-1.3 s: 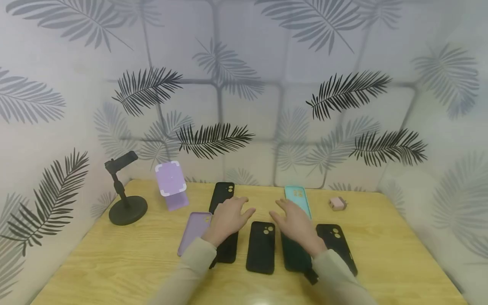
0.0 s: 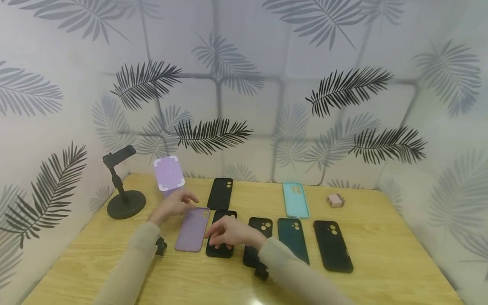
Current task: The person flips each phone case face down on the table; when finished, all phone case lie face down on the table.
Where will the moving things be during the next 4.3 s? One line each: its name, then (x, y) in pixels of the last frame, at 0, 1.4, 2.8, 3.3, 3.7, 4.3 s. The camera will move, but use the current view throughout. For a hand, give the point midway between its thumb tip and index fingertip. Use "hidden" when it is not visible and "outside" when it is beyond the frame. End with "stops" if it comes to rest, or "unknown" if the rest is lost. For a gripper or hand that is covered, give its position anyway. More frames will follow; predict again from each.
left hand: (201, 201) (199, 198) (204, 208) (203, 210) (203, 205) (222, 209)
right hand: (212, 233) (198, 231) (203, 222) (201, 231) (211, 227) (236, 221)

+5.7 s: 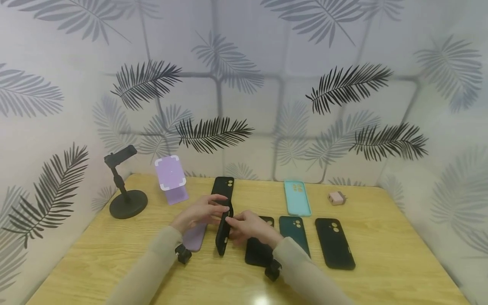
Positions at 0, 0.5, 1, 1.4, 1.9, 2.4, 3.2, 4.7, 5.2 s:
left hand: (231, 200) (234, 202) (235, 207) (231, 209) (226, 207) (221, 201) (214, 186) (222, 183) (227, 184)
right hand: (228, 218) (229, 214) (237, 212) (239, 217) (238, 220) (241, 215) (235, 197) (231, 193) (230, 187)

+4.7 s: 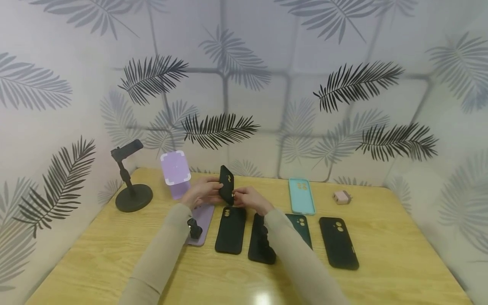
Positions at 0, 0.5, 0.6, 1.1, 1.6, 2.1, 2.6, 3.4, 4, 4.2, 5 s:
left hand: (226, 180) (232, 181) (232, 182) (229, 184) (222, 184) (221, 184) (225, 179) (249, 201) (258, 209) (259, 210) (256, 205)
right hand: (236, 190) (234, 184) (233, 184) (239, 183) (239, 189) (237, 192) (244, 189) (265, 201) (274, 215) (274, 216) (267, 216)

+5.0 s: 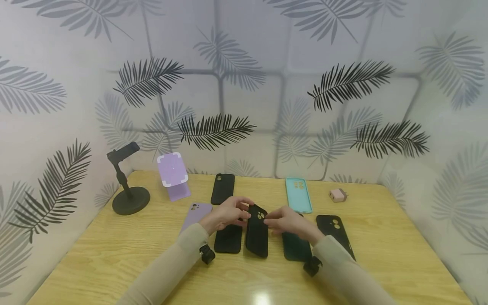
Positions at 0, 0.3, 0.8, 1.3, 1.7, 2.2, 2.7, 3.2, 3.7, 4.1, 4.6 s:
left hand: (253, 204) (254, 201) (259, 199) (258, 205) (255, 207) (253, 207) (252, 207) (261, 204) (275, 213) (282, 218) (283, 215)
right hand: (264, 215) (260, 215) (257, 212) (266, 209) (271, 211) (272, 216) (273, 217) (294, 214) (301, 221) (299, 223) (297, 223)

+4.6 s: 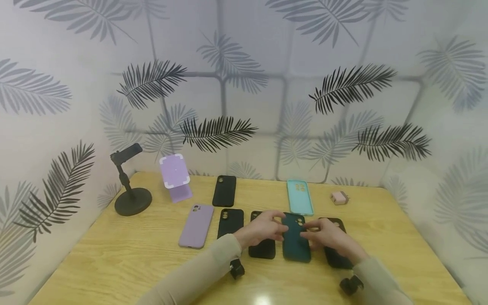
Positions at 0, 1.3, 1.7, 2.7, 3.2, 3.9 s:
left hand: (285, 217) (291, 218) (289, 221) (288, 218) (301, 215) (320, 225)
right hand: (298, 225) (298, 218) (303, 219) (308, 227) (326, 220) (336, 227)

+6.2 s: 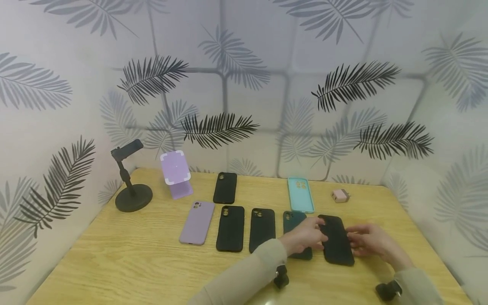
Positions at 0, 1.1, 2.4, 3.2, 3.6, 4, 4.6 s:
left hand: (322, 225) (296, 196) (289, 195) (287, 187) (291, 186) (292, 188) (288, 192)
right hand: (340, 227) (318, 206) (305, 198) (296, 193) (294, 187) (293, 187) (301, 190)

